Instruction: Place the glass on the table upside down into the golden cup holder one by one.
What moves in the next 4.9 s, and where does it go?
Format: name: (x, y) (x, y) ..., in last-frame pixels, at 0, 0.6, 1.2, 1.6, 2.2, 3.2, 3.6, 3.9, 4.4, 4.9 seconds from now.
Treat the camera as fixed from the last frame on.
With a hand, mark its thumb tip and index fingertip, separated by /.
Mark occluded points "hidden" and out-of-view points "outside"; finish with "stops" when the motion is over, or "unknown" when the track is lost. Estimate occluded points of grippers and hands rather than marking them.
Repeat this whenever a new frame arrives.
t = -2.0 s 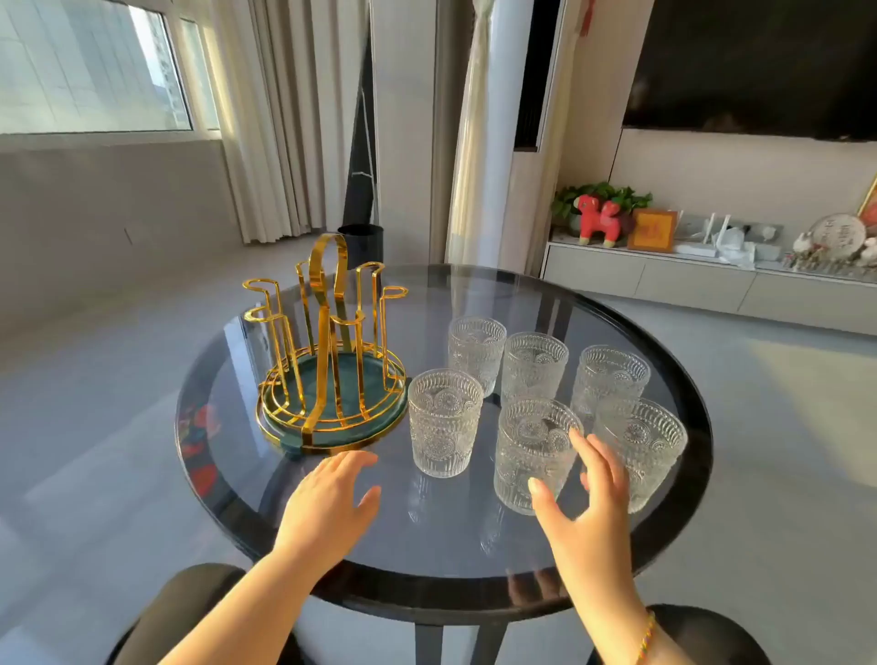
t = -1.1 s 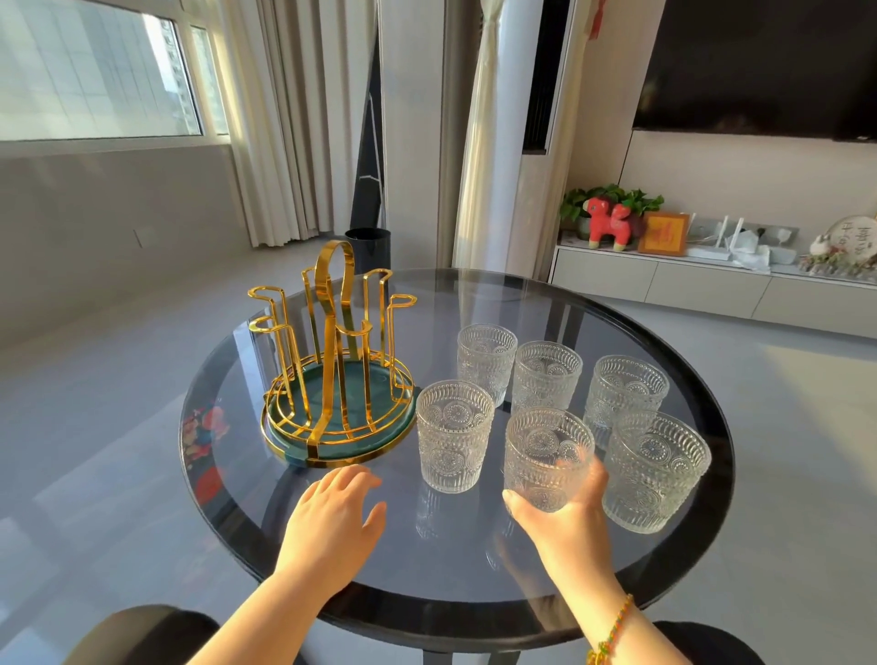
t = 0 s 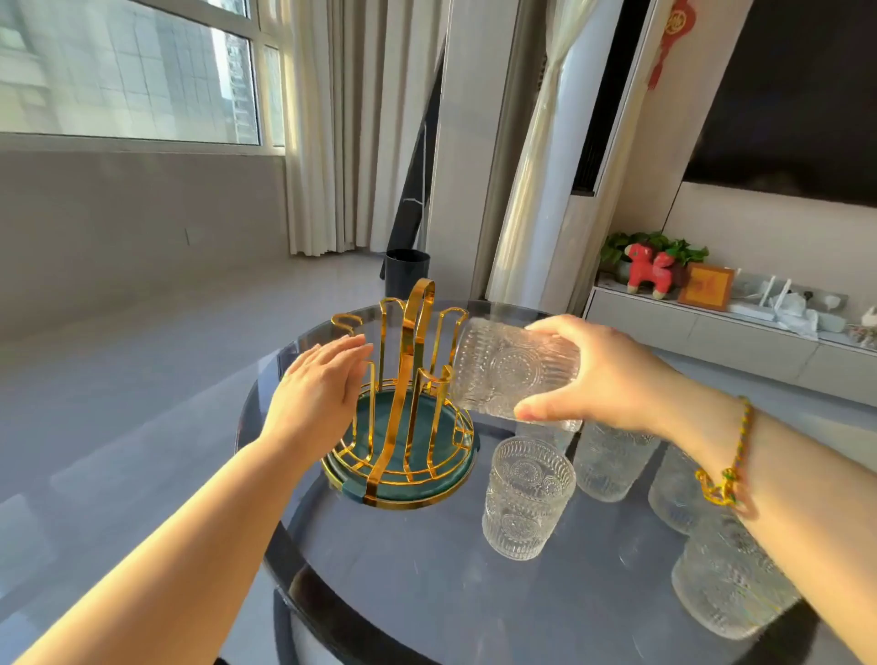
clear embossed glass: (514, 372) (431, 375) (427, 411) (426, 411) (418, 400) stops
clear embossed glass: (526, 498) (526, 498) (526, 498) (526, 498) (526, 498) (539, 456) (540, 363) (517, 337) (479, 349) (472, 376)
left hand: (358, 359)/(368, 342) (357, 355)/(371, 340) (356, 355)/(370, 339) (358, 353)/(370, 336) (384, 380)/(383, 338) (372, 375)/(370, 333) (372, 362)/(369, 327) stops
right hand: (508, 413)/(513, 326) (424, 395)/(437, 325) (398, 411)/(407, 338) (392, 399)/(405, 324) (501, 506)/(569, 444) (507, 499)/(544, 444) (532, 385)/(579, 344) (512, 342)/(542, 292) (460, 349)/(465, 290) (449, 371)/(452, 321)

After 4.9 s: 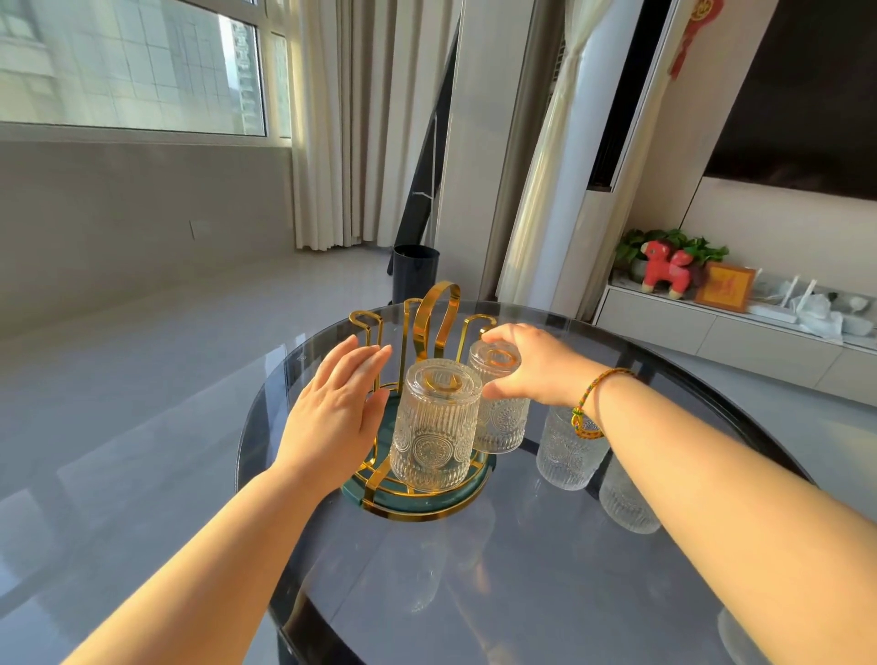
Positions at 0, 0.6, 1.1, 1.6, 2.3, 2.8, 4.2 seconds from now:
clear embossed glass: (740, 640) (740, 640) (740, 640) (808, 615) (783, 591) (786, 564) (513, 300)
left hand: (382, 383)/(384, 340) (377, 392)/(381, 351) (487, 590)/(496, 551) (528, 582)/(521, 533) (526, 582)/(519, 531) (510, 518)/(520, 488) (386, 343)/(392, 327)
right hand: (474, 393)/(475, 335) (495, 391)/(501, 328) (625, 597)/(642, 534) (759, 634)/outside (726, 622)/(834, 609) (730, 595)/(833, 561) (498, 306)/(510, 254)

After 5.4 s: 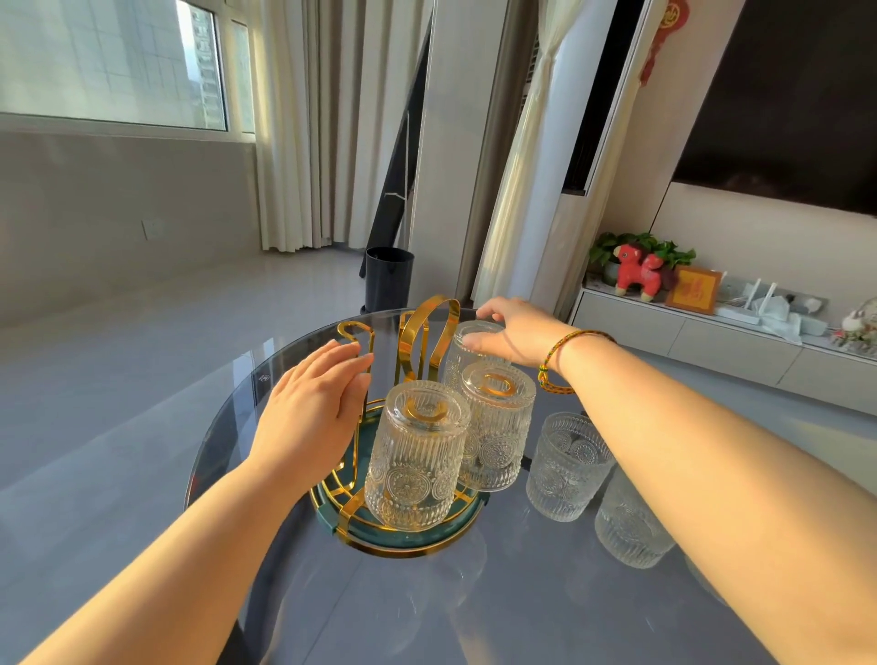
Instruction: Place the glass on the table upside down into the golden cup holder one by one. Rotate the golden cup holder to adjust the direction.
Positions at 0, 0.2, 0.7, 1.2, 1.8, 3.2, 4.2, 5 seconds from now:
golden cup holder with green tray: (400, 439) (400, 439) (400, 439) (400, 439) (400, 439) (405, 444) (421, 477) (438, 461)
clear embossed glass: (476, 354) (358, 466) stops
clear embossed glass: (706, 579) (706, 579) (706, 579) (706, 579) (760, 544) (764, 447) (717, 439) (706, 453)
left hand: (360, 368)/(368, 347) (343, 378)/(356, 359) (518, 603)/(526, 576) (517, 605)/(505, 554) (515, 604)/(504, 550) (441, 303)/(431, 306) (454, 362)/(480, 319) (494, 349)/(469, 350)
right hand: (457, 336)/(472, 310) (496, 348)/(506, 306) (663, 518)/(665, 483) (734, 573)/(845, 548) (699, 560)/(783, 534) (716, 477)/(764, 418) (683, 480)/(713, 412) (684, 499)/(713, 422)

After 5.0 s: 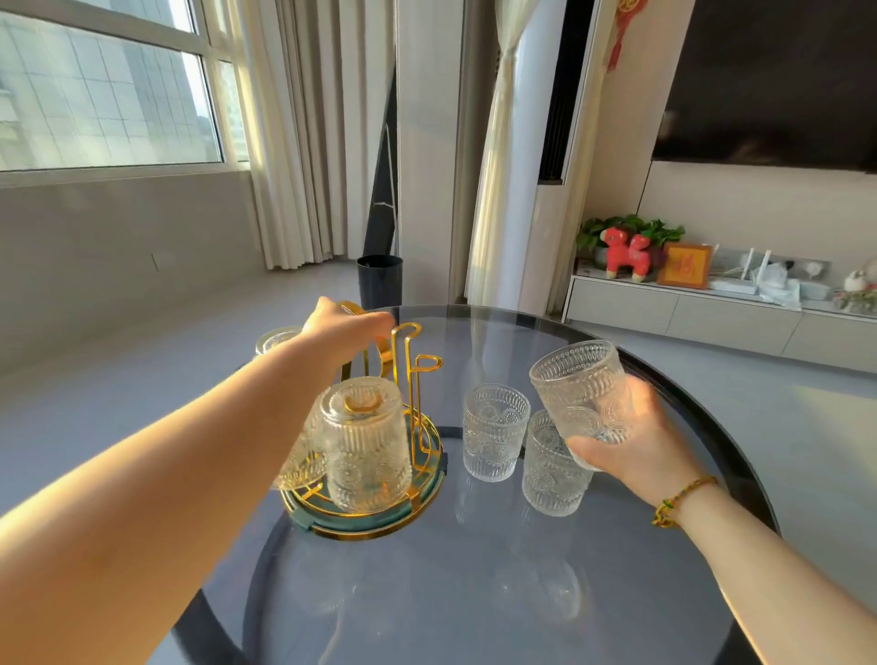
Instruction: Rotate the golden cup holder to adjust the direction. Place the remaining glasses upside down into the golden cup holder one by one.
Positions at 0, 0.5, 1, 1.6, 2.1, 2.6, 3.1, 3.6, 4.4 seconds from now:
clear embossed glass: (584, 402) (529, 390) (434, 376) (346, 429) stops
clear embossed glass: (556, 466) (556, 466) (556, 466) (556, 466) (556, 466) (556, 466) (556, 466) (556, 454) (500, 373)
left hand: (387, 326)/(368, 329) (356, 311)/(360, 290) (348, 292)/(366, 282) (344, 297)/(364, 283) (347, 294)/(367, 281) (351, 311)/(365, 284) (356, 322)/(367, 289) (352, 320)/(365, 290) (328, 315)/(343, 283)
right hand: (561, 441)/(594, 374) (526, 445)/(538, 370) (426, 406)/(443, 316) (328, 436)/(343, 390) (316, 434)/(335, 352) (408, 448)/(428, 378) (536, 497)/(616, 451) (520, 486)/(577, 450) (504, 389)/(551, 334)

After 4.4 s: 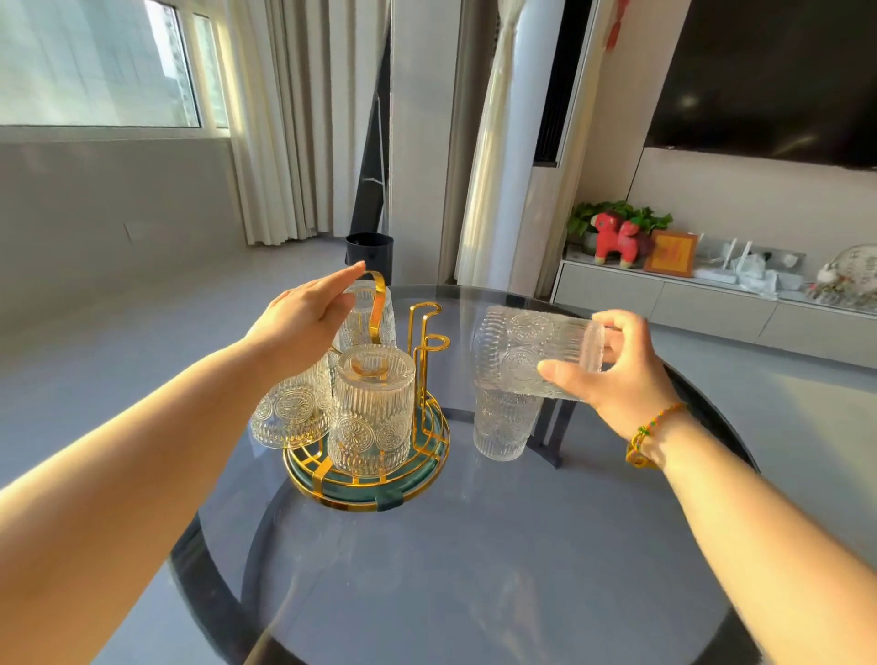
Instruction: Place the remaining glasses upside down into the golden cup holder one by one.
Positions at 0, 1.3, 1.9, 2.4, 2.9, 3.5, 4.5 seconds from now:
clear embossed glass: (539, 354) (430, 375) stops
clear embossed glass: (506, 420) (506, 420) (506, 420) (506, 420) (506, 404) (517, 343) (421, 298)
left hand: (351, 291)/(365, 258) (347, 287)/(362, 255) (354, 296)/(362, 257) (376, 285)/(384, 260) (373, 285)/(385, 268) (370, 282)/(384, 263) (366, 280)/(382, 259)
right hand: (535, 370)/(580, 316) (397, 340)/(412, 316) (462, 332)/(470, 321) (488, 446)/(540, 407) (473, 442)/(514, 418) (512, 369)/(535, 344) (414, 296)/(430, 254)

